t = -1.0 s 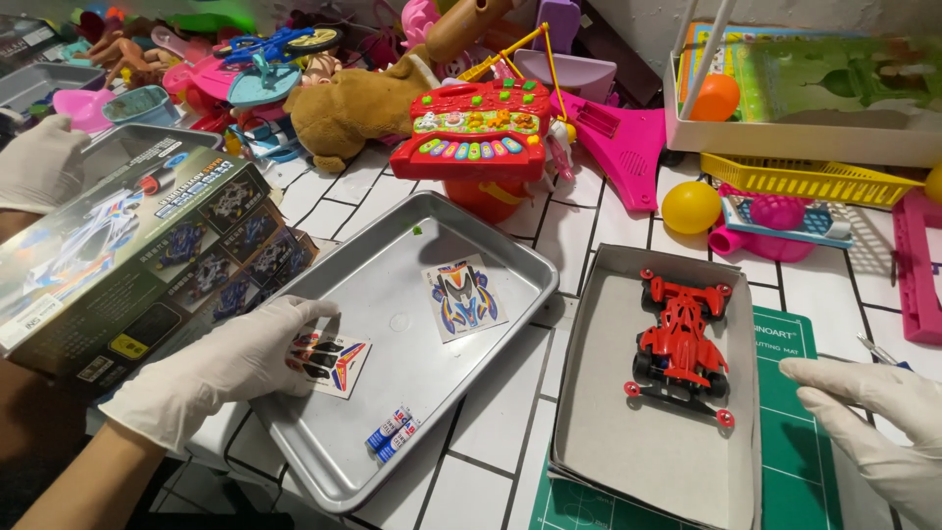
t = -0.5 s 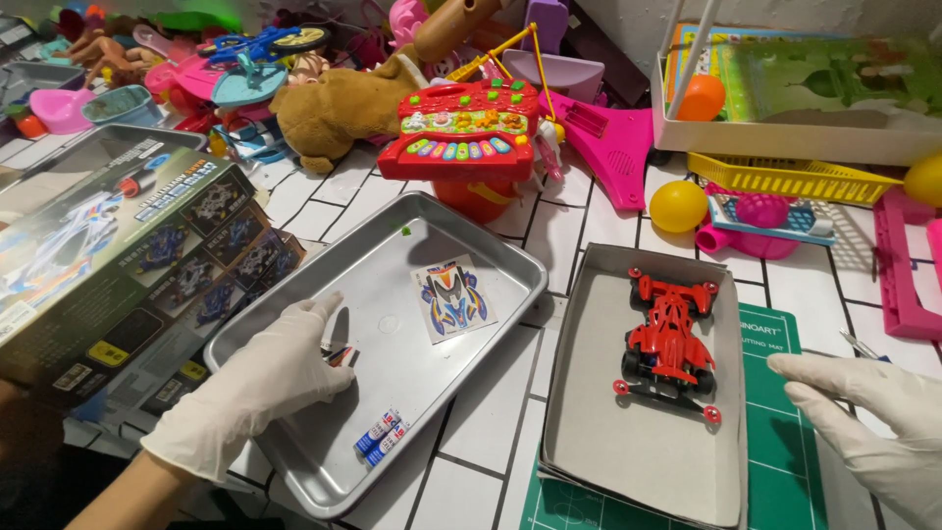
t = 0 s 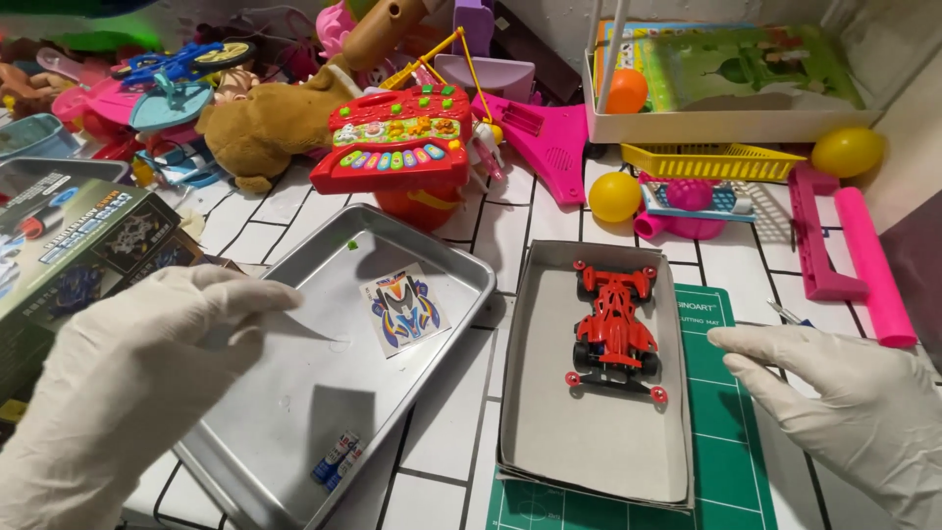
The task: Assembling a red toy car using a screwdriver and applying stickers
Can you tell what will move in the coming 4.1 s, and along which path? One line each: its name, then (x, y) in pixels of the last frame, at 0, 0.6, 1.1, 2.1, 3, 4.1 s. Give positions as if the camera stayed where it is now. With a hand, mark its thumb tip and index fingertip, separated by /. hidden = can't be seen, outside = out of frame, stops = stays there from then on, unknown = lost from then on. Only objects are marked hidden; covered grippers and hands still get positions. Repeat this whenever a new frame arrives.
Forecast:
red, orange and black sticker sheet: (294, 327) (601, 441) (596, 429) stops
left hand: (268, 344)/(293, 305) (547, 454)/(570, 448) (529, 359)/(500, 293) (530, 364)/(505, 319) (533, 353)/(518, 315) (554, 341)/(515, 307)
right hand: (735, 359)/(720, 337) (737, 360)/(723, 337) (727, 347)/(727, 325) (676, 366)/(687, 341) (695, 353)/(689, 375) (678, 334)/(685, 357)

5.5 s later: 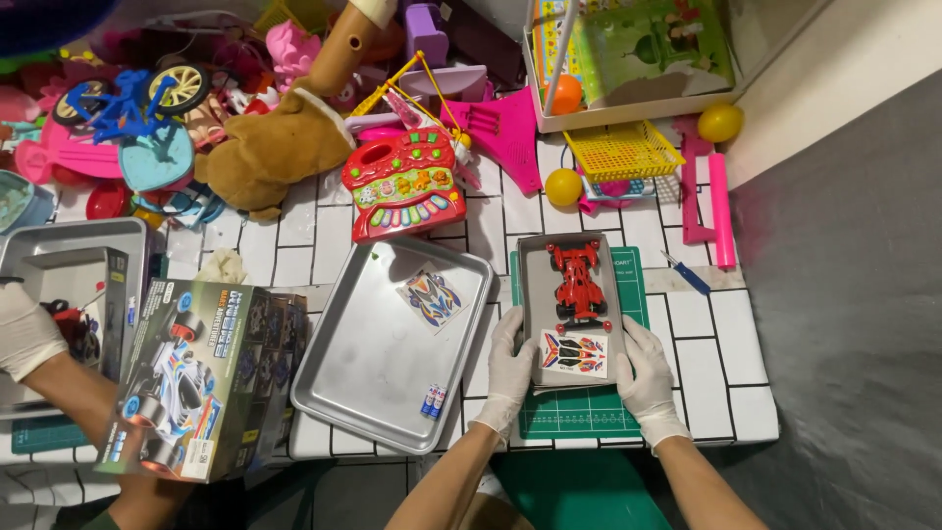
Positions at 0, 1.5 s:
red, orange and black sticker sheet: (574, 353) (465, 528)
shallow gray cardboard box: (570, 311) (509, 481)
red toy car: (578, 284) (521, 501)
left hand: (532, 341)/(520, 311) (441, 490)/(448, 430)
right hand: (618, 352)/(615, 326) outside

